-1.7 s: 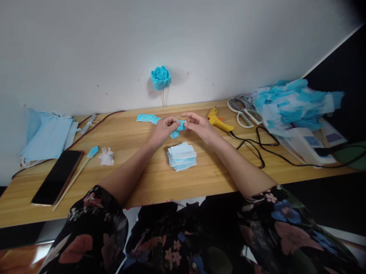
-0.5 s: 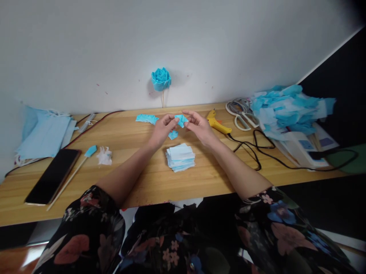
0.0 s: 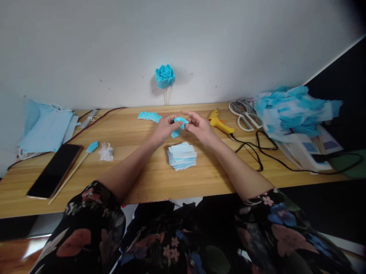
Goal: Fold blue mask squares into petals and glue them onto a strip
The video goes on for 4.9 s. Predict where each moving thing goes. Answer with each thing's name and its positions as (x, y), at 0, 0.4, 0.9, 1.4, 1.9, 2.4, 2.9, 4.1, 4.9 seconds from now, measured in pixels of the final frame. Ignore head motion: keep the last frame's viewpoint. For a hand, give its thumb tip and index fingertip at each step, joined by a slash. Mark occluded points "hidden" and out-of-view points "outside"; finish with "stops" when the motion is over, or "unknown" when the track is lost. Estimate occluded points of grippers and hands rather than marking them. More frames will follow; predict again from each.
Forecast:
folded blue mask petal: (181, 122) (181, 123) (186, 115) (183, 117) (186, 118) (186, 119) (186, 120) (185, 119) (187, 117)
right hand: (183, 126)/(180, 113) (183, 125)/(180, 114) (186, 120)/(185, 108) (186, 120)/(185, 107) (186, 121)/(185, 108) (184, 122)/(184, 108) (192, 113)/(187, 106) (193, 112)/(188, 106) (186, 121)/(186, 107)

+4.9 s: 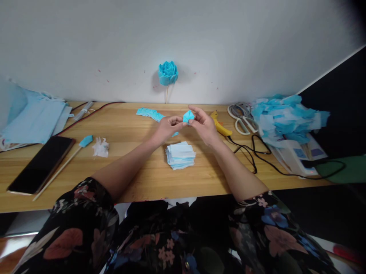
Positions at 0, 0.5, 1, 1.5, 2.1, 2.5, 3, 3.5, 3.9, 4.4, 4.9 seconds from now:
folded blue mask petal: (188, 116) (187, 118) (187, 119) (187, 119) (187, 120) (187, 117) (186, 117) (186, 120) (187, 120) (187, 117) (157, 114)
left hand: (187, 123)/(183, 124) (182, 120)/(183, 121) (181, 123)/(184, 126) (181, 124)/(182, 127) (182, 125)/(183, 127) (182, 118)/(182, 120) (183, 123)/(179, 127) (182, 125)/(180, 128) (183, 125)/(181, 128) (180, 119)/(180, 121) (153, 117)/(150, 120)
right hand: (187, 120)/(187, 107) (185, 121)/(185, 107) (183, 123)/(184, 109) (185, 124)/(184, 110) (184, 125)/(183, 111) (187, 121)/(187, 107) (187, 119)/(187, 106) (188, 117)/(187, 106) (190, 116)/(190, 104) (191, 116)/(190, 107) (220, 108)/(217, 102)

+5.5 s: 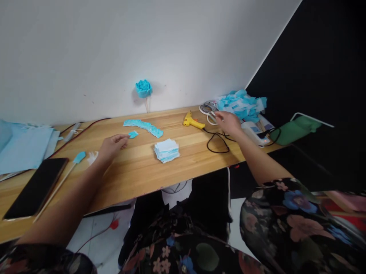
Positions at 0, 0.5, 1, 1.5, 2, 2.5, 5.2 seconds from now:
clear plastic bag of glue sticks: hidden (245, 133) (245, 133) (245, 133) (239, 129) (233, 127) (233, 130)
left hand: (129, 139)/(129, 138) (129, 139)/(127, 137) (128, 139)/(128, 141) (129, 140)/(128, 142) (130, 139)/(128, 142) (131, 139)/(128, 142) (139, 144)/(141, 151)
right hand: (217, 117)/(213, 113) (236, 116)/(233, 114) (232, 114)/(232, 115) (234, 105)/(236, 103) (223, 115)/(225, 118) (223, 116)/(224, 115) (239, 135)/(236, 130)

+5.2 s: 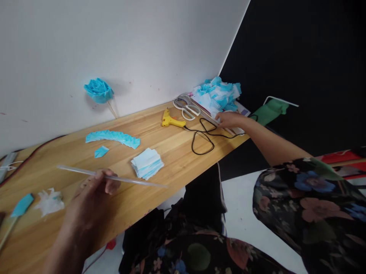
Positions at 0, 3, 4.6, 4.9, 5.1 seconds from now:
right hand: (221, 126)/(217, 120) (212, 113)/(213, 115) (212, 114)/(214, 116) (209, 115)/(208, 114) (203, 117)/(206, 115)

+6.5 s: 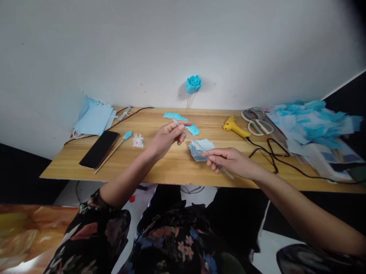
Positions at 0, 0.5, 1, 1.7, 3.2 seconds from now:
long translucent glue stick: (200, 148) (202, 133) (234, 126) (240, 130) (337, 119)
clear plastic bag of glue sticks: (278, 135) (278, 135) (281, 134) (282, 134) (290, 137)
left hand: (187, 124)/(192, 128) (182, 100)/(189, 109) (241, 113)/(237, 124) (248, 122)/(242, 131) (294, 107)/(287, 115)
right hand: (206, 158)/(200, 159) (224, 158)/(215, 160) unknown

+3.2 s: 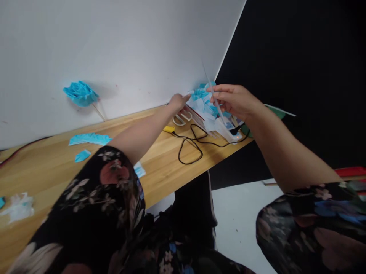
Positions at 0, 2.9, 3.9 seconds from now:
yellow hot glue gun: (169, 129) (128, 95) (93, 109)
long translucent glue stick: (215, 99) (156, 110) (146, 112)
left hand: (193, 94)/(192, 102) (103, 148)/(113, 142) (107, 119)/(113, 120)
right hand: (209, 94)/(205, 94) (135, 113)/(140, 122) (138, 108)/(141, 114)

